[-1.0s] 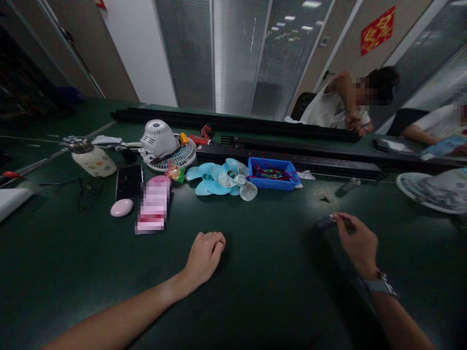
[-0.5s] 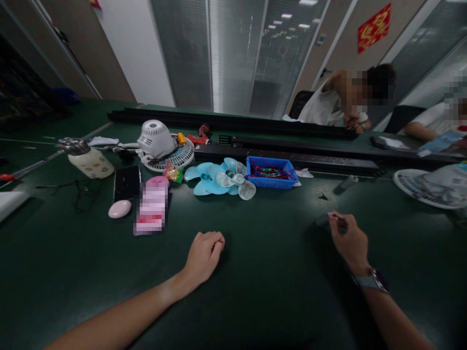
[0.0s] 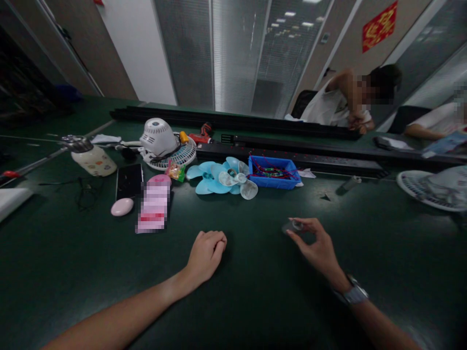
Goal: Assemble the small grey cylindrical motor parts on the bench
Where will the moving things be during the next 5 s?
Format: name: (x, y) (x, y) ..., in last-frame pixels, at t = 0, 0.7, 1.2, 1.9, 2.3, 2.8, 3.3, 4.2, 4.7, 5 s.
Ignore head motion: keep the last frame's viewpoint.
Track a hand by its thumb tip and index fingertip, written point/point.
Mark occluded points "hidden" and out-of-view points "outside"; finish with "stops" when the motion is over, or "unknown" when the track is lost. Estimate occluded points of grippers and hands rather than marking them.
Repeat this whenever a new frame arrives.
grey metal cylinder: (293, 227) (250, 245) (243, 256) (279, 229) (331, 221) stops
tiny metal insert: (296, 225) hidden hidden (237, 243) (234, 243) (234, 243) (234, 243) hidden hidden hidden
left hand: (222, 240)/(224, 251) (237, 257)/(250, 240) (242, 257)/(246, 253) (234, 244)/(237, 240) (224, 231)/(231, 224) (219, 233)/(224, 244) (219, 236)/(222, 246) stops
right hand: (290, 232)/(295, 221) (247, 253)/(247, 234) (240, 269)/(238, 249) (277, 237)/(278, 220) (326, 222)/(335, 212) (254, 248)/(249, 232) (232, 250)/(229, 240) (338, 215)/(337, 214) (336, 217)/(336, 215) (322, 220)/(333, 212)

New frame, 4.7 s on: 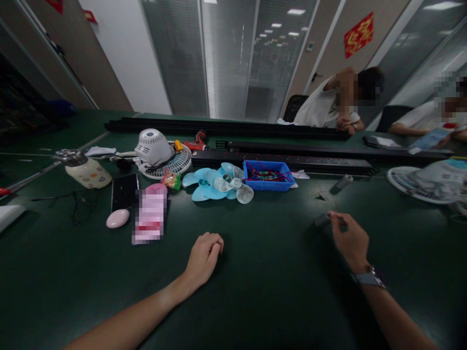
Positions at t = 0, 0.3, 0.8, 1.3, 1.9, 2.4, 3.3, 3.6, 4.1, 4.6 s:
grey metal cylinder: (323, 220) (323, 219) (238, 248) (237, 255) (236, 254) (311, 224) (318, 220) stops
tiny metal insert: hidden hidden hidden hidden (233, 243) (235, 246) (231, 248) (229, 247) (280, 230) (325, 215)
left hand: (217, 242)/(220, 254) (218, 243)/(220, 255) (231, 255)/(239, 239) (234, 254)/(242, 249) (228, 242)/(231, 239) (232, 248)/(234, 241) (218, 240)/(222, 247) stops
right hand: (331, 216)/(331, 214) (317, 220)/(327, 211) (239, 257)/(233, 231) (236, 263)/(231, 242) (233, 269)/(233, 238) (308, 227)/(319, 209) (234, 259)/(230, 238) (230, 251)/(228, 246) (323, 215)/(324, 211) (327, 215)/(328, 212)

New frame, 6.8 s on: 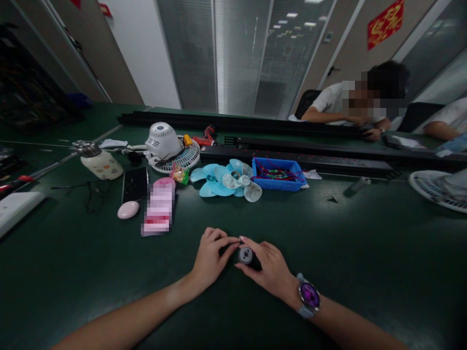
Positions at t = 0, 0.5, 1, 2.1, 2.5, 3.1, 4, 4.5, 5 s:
grey metal cylinder: (245, 255) (250, 249) (340, 224) (337, 224) (337, 224) (337, 224) (265, 240) (248, 251) (245, 253)
tiny metal insert: (240, 243) (240, 242) (238, 244) (268, 223) (300, 220) (343, 217) hidden hidden (243, 245)
left hand: (236, 244)/(241, 240) (235, 246)/(241, 239) (231, 238)/(236, 233) (225, 238)/(228, 243) (226, 240)/(229, 244) (226, 239)/(229, 245) (235, 245)/(240, 236) (243, 255)/(251, 245) (240, 245)/(242, 244)
right hand: (240, 267)/(240, 239) (246, 257)/(246, 235) (330, 221)/(346, 211) (273, 226)/(269, 221) (335, 218)/(335, 215) (346, 218)/(347, 217) (261, 245)/(262, 226) (244, 260)/(241, 241) (239, 265)/(243, 247)

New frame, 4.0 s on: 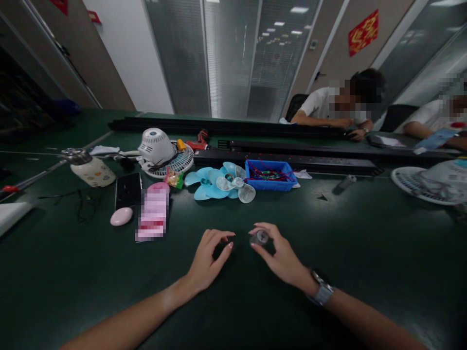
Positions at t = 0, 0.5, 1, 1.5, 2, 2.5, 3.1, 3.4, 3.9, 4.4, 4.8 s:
grey metal cylinder: (259, 238) (243, 250) (240, 252) (246, 249) (325, 221) stops
tiny metal insert: hidden hidden (238, 245) (238, 245) (236, 245) (235, 245) (277, 232) (297, 226) (328, 217) stops
left hand: (230, 245)/(235, 236) (238, 255)/(246, 244) (235, 245)/(237, 244) (233, 246)/(239, 242) (235, 248)/(238, 236) (227, 236)/(228, 230) stops
right hand: (256, 244)/(256, 225) (240, 259)/(236, 241) (235, 265)/(238, 247) (242, 260)/(244, 243) (317, 222)/(326, 214) (256, 249)/(247, 234) (261, 230)/(258, 228) (329, 214)/(329, 211) (330, 217)/(331, 216) stops

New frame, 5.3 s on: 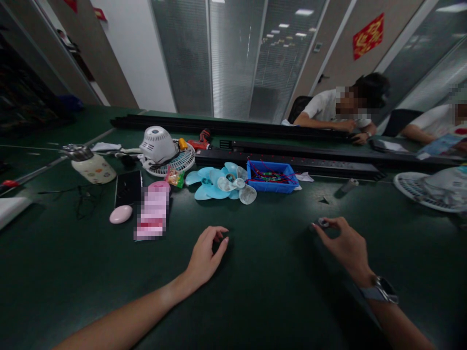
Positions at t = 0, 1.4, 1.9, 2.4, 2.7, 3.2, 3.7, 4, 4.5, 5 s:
grey metal cylinder: (320, 225) (238, 255) (273, 229) (331, 221) stops
tiny metal insert: hidden (233, 237) (231, 240) (230, 243) (230, 243) (230, 243) (296, 214) (342, 218) (333, 216) (334, 216)
left hand: (226, 239)/(227, 231) (227, 238)/(232, 234) (228, 240)/(232, 231) (217, 238)/(219, 250) (218, 238)/(216, 252) (216, 241)/(215, 256) (217, 244)/(215, 257) (217, 243)/(215, 256) stops
right hand: (314, 225)/(325, 221) (234, 269)/(237, 250) (269, 237)/(271, 224) (325, 221)/(332, 216) (305, 225)/(313, 211) (231, 248)/(227, 236) (300, 218)/(297, 213) (347, 220)/(345, 217) (337, 217)/(336, 214) (337, 218)/(336, 217)

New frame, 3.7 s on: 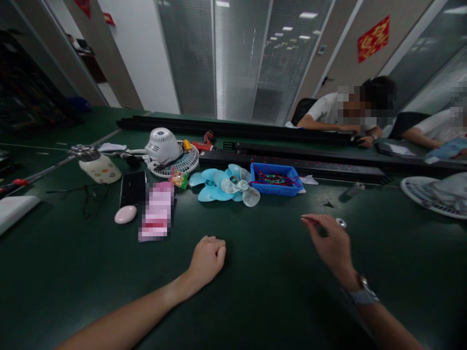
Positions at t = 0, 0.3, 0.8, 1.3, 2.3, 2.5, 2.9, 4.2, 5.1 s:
grey metal cylinder: (339, 224) (339, 224) (339, 224) (339, 224) (246, 251) (244, 256) (243, 259) hidden (331, 230)
tiny metal insert: (301, 218) (348, 223) (339, 220) (340, 221) hidden hidden hidden (237, 250) (283, 240)
left hand: (221, 247)/(218, 260) (221, 246)/(218, 259) (221, 246)/(219, 260) (223, 246)/(221, 258) (237, 259)/(246, 249) (239, 261)/(246, 257) (236, 256)/(240, 252) (222, 241)/(226, 249) (222, 242)/(225, 251)
right hand: (305, 222)/(302, 218) (354, 225)/(351, 222) (343, 222)/(342, 219) (343, 223)/(342, 221) (243, 262)/(242, 241) (241, 268)/(236, 251) (239, 270)/(236, 249) (316, 231)/(324, 217) (288, 241)/(285, 240)

